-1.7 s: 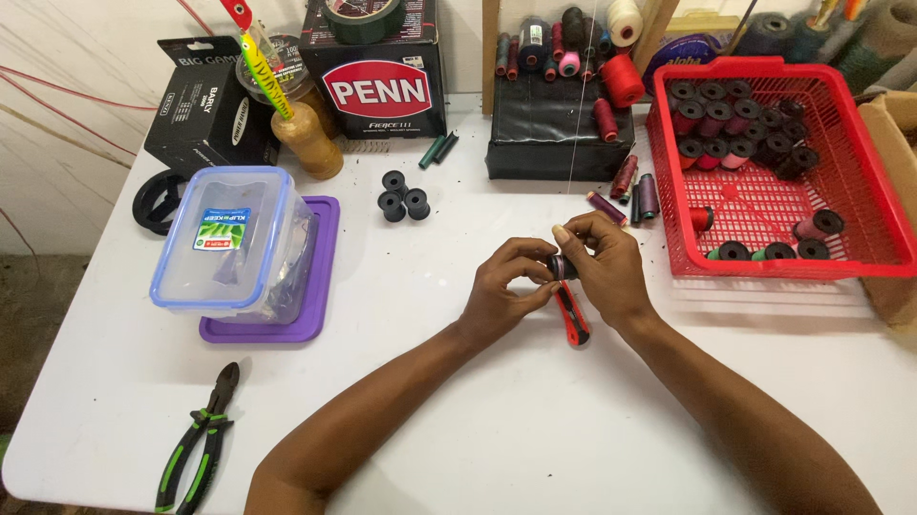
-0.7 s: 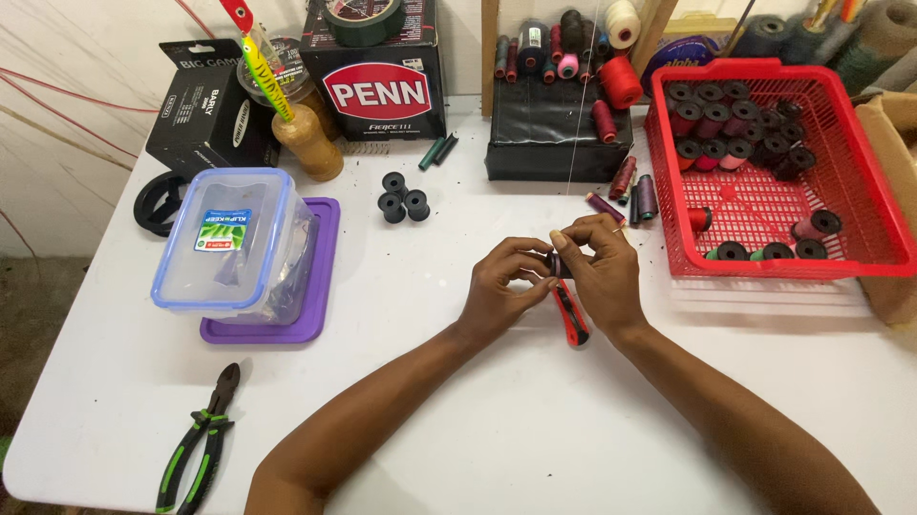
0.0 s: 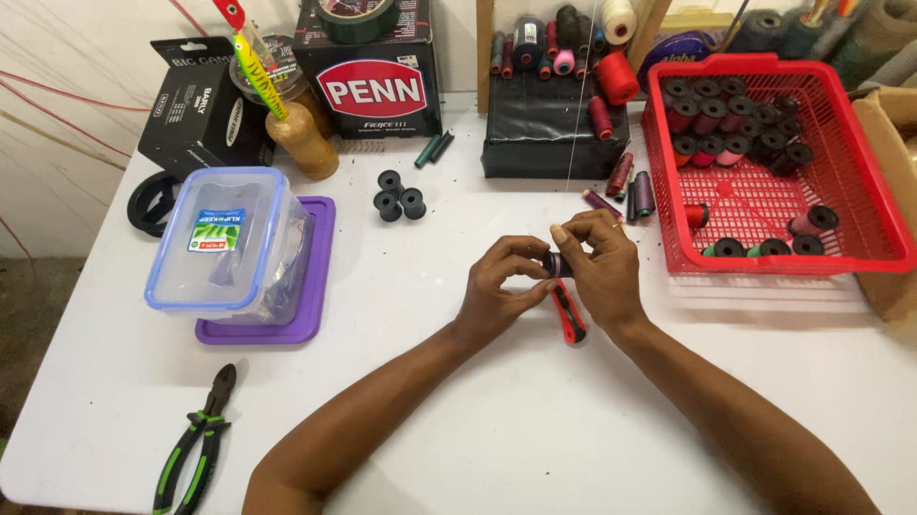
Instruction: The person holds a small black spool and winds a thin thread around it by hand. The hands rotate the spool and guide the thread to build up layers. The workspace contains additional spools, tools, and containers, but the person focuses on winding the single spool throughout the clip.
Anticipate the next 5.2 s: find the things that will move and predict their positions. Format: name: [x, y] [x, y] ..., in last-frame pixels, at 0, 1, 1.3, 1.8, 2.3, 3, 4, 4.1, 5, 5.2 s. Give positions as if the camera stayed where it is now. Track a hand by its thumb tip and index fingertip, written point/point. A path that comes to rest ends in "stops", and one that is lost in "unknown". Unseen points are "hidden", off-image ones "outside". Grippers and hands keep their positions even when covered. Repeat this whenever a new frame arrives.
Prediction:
left hand: [554, 282]/[545, 276] [552, 283]/[541, 279] [558, 283]/[536, 256] [556, 281]/[539, 259] [554, 279]/[536, 255] [553, 279]/[536, 253] [558, 282]/[546, 267] stops

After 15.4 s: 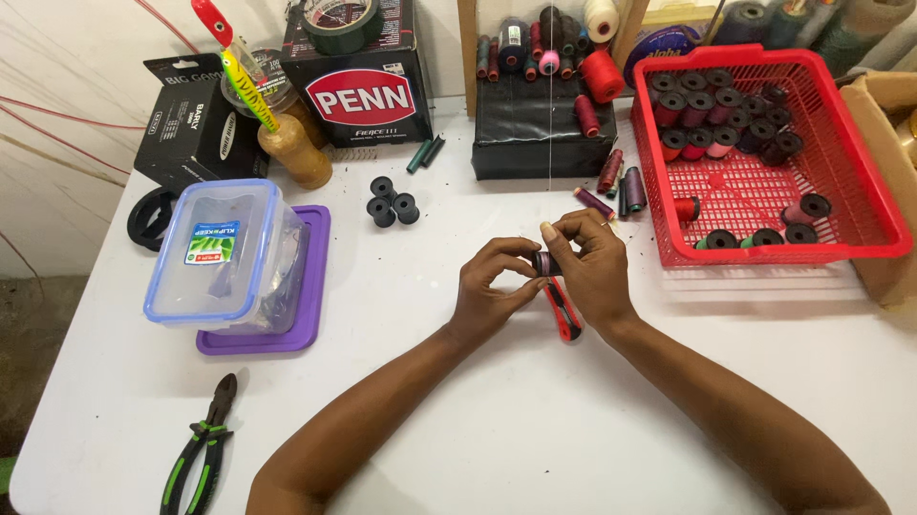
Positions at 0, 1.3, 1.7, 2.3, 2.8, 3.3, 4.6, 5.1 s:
left hand: [548, 279]/[536, 275] [548, 281]/[536, 279] [547, 279]/[527, 266] [549, 279]/[530, 262] [546, 278]/[533, 266] [547, 277]/[530, 259] stops

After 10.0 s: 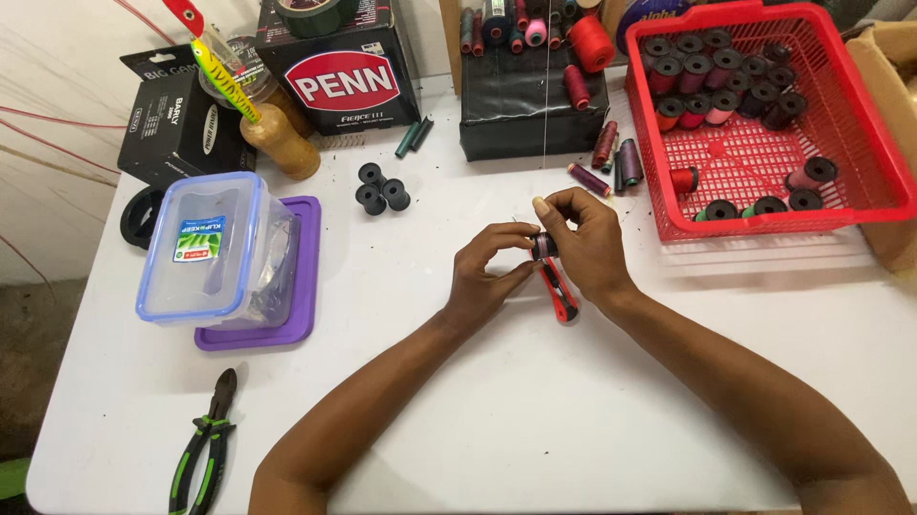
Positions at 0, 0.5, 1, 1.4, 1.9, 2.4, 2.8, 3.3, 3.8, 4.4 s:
left hand: [542, 260]/[534, 245] [541, 259]/[527, 233] [541, 258]/[531, 238] [542, 259]/[531, 240] [538, 256]/[526, 230] [541, 260]/[528, 231] [538, 260]/[532, 233] [545, 263]/[529, 228] stops

